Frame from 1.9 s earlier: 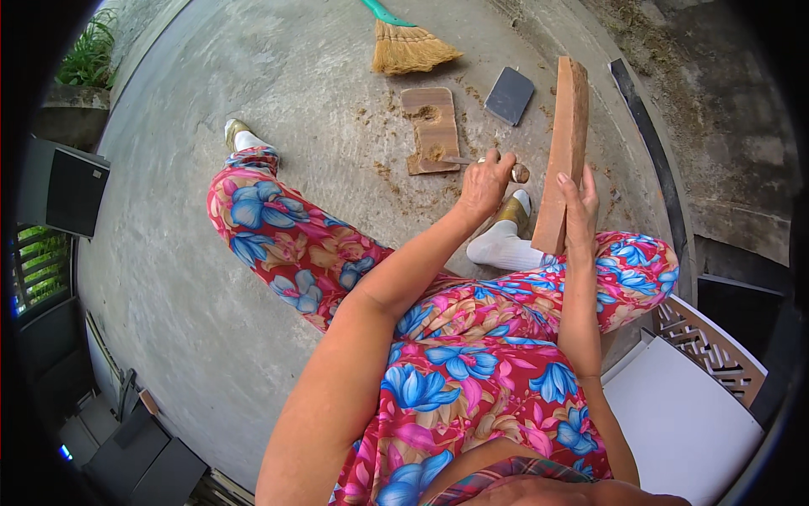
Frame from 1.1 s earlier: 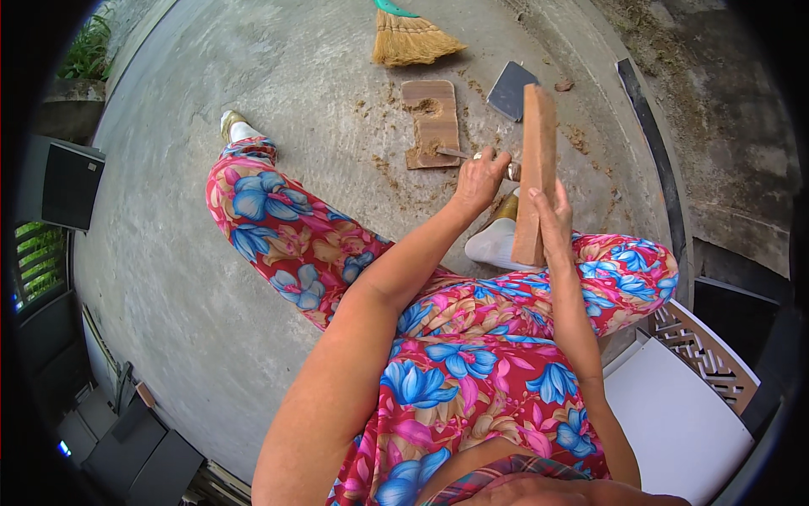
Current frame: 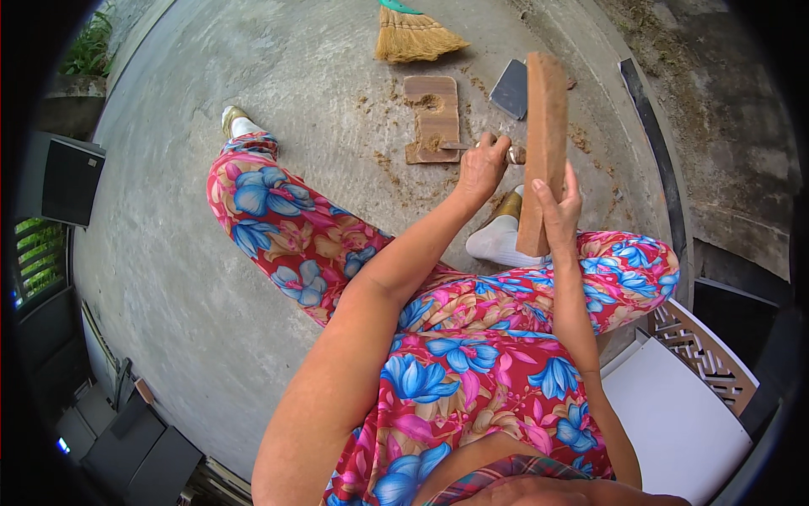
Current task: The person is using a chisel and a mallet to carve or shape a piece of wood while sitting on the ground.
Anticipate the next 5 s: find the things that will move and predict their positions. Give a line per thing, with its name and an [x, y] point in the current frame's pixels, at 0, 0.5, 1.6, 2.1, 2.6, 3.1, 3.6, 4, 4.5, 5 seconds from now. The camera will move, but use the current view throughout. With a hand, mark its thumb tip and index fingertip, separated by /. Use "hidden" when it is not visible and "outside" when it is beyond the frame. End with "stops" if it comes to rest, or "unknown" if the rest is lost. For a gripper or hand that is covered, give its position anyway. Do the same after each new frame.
long wooden block mallet: [545, 149] [533, 156] [548, 143] [536, 144] [535, 142] [526, 144] [557, 130] [549, 133] [541, 133] [524, 136]
metal chisel: [485, 151] [481, 149] [484, 142] [478, 136] [479, 126] [474, 128] [500, 175] [485, 169] [475, 140] [456, 126]
small carved wooden board: [434, 120] [434, 120] [434, 120] [434, 120] [428, 118] [437, 121] [457, 138] [451, 135] [438, 132] [438, 132]
left hand: [501, 155]/[502, 149] [498, 153]/[499, 144] [499, 146]/[503, 139] [496, 139]/[501, 130] [497, 138]/[501, 129] [488, 138]/[499, 122] [516, 175]/[513, 154] [500, 178]/[499, 164] [491, 146]/[491, 136] [478, 125]/[476, 114]
right hand: [533, 184]/[549, 159] [531, 181]/[550, 158] [541, 173]/[557, 148] [524, 174]/[549, 149] [527, 172]/[547, 143] [519, 176]/[540, 148] [544, 163]/[566, 138] [540, 164]/[560, 139] [532, 166]/[552, 138] [516, 174]/[541, 142]

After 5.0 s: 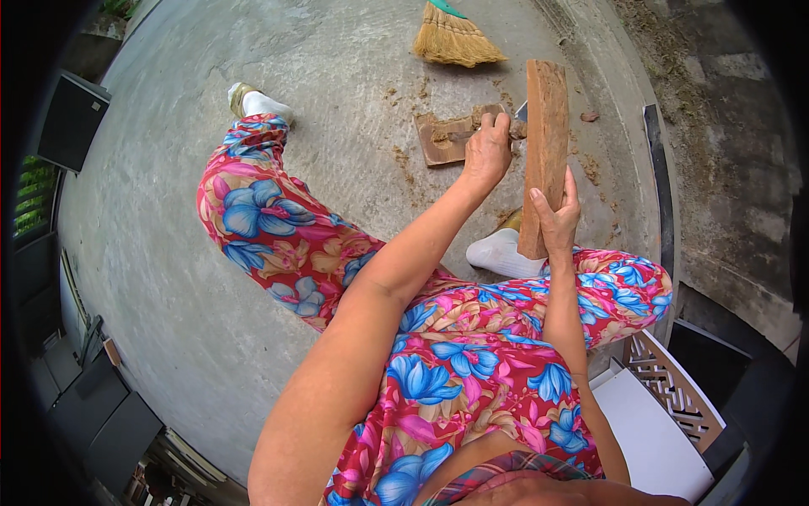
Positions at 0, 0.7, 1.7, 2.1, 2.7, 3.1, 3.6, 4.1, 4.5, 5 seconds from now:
long wooden block mallet: [546, 156] [548, 155] [566, 152] [560, 149] [537, 154] [535, 161] [549, 153] [539, 160] [543, 156] [535, 161]

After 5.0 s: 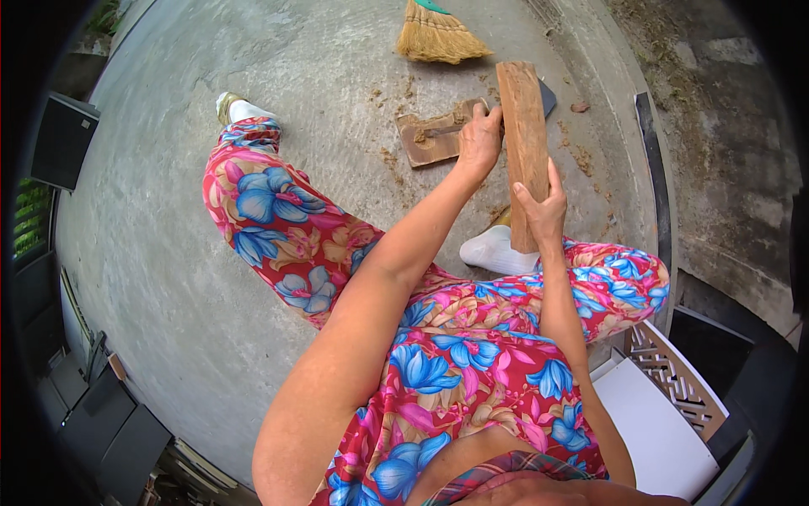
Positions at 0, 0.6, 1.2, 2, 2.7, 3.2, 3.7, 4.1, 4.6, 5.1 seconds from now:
long wooden block mallet: [526, 153] [528, 153] [538, 144] [547, 141] [534, 146] [548, 145] [540, 144] [541, 145] [532, 157] [493, 182]
metal chisel: [469, 126] [468, 127] [472, 125] [477, 125] [471, 130] [449, 129] [401, 171] [413, 182] stops
left hand: [499, 123]/[500, 114] [499, 123]/[499, 115] [499, 121]/[500, 113] [501, 123]/[501, 112] [500, 127]/[503, 123] [473, 118]/[466, 98] [423, 159]/[423, 130] [443, 167]/[417, 143] [427, 166]/[421, 156] [429, 174]/[423, 164]
right hand: [518, 185]/[547, 156] [520, 183]/[552, 154] [521, 180]/[551, 154] [530, 180]/[564, 153] [524, 183]/[550, 154] [537, 175]/[563, 153] [529, 177]/[551, 151] [531, 177]/[553, 151] [524, 178]/[547, 156] [488, 198]/[514, 167]

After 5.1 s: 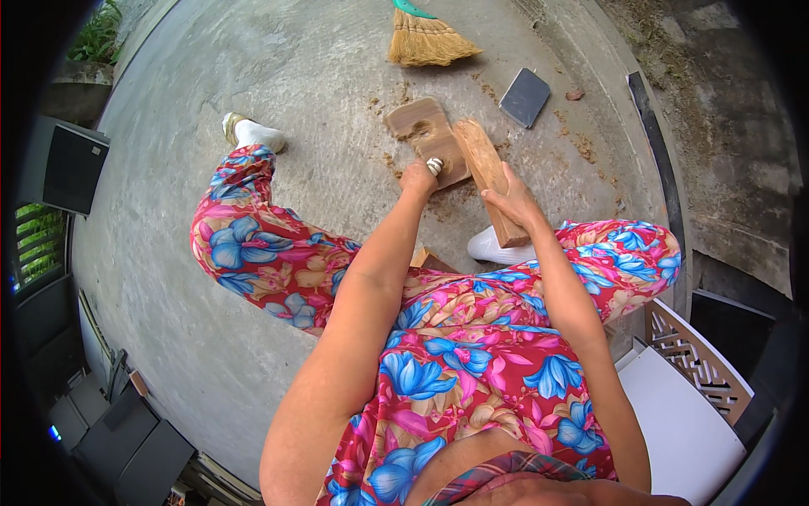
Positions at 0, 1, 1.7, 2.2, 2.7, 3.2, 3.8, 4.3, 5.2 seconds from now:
long wooden block mallet: [490, 178] [556, 149] [566, 147] [565, 147] [569, 148] [559, 145] [569, 145] [556, 148] [547, 144]
metal chisel: [411, 190] [493, 175] [498, 162] [505, 157] [492, 155] [487, 149] [499, 134] [496, 145] [494, 144]
small carved wooden board: [431, 143] [422, 146] [422, 145] [419, 136] [414, 132] stops
left hand: [428, 177]/[421, 167] [515, 179]/[517, 164] [517, 165]/[519, 151] [521, 165]/[530, 151] [522, 164]/[519, 147] [506, 154]/[509, 138] [509, 139]/[517, 125] [506, 145]/[513, 131] [504, 148]/[511, 138]
right hand: [486, 194]/[510, 161] [551, 160]/[566, 147] [561, 164]/[578, 147] [559, 167]/[578, 148] [562, 172]/[578, 154] [554, 171]/[570, 150] [557, 174]/[579, 150] [548, 174]/[569, 146] [535, 173]/[559, 148]

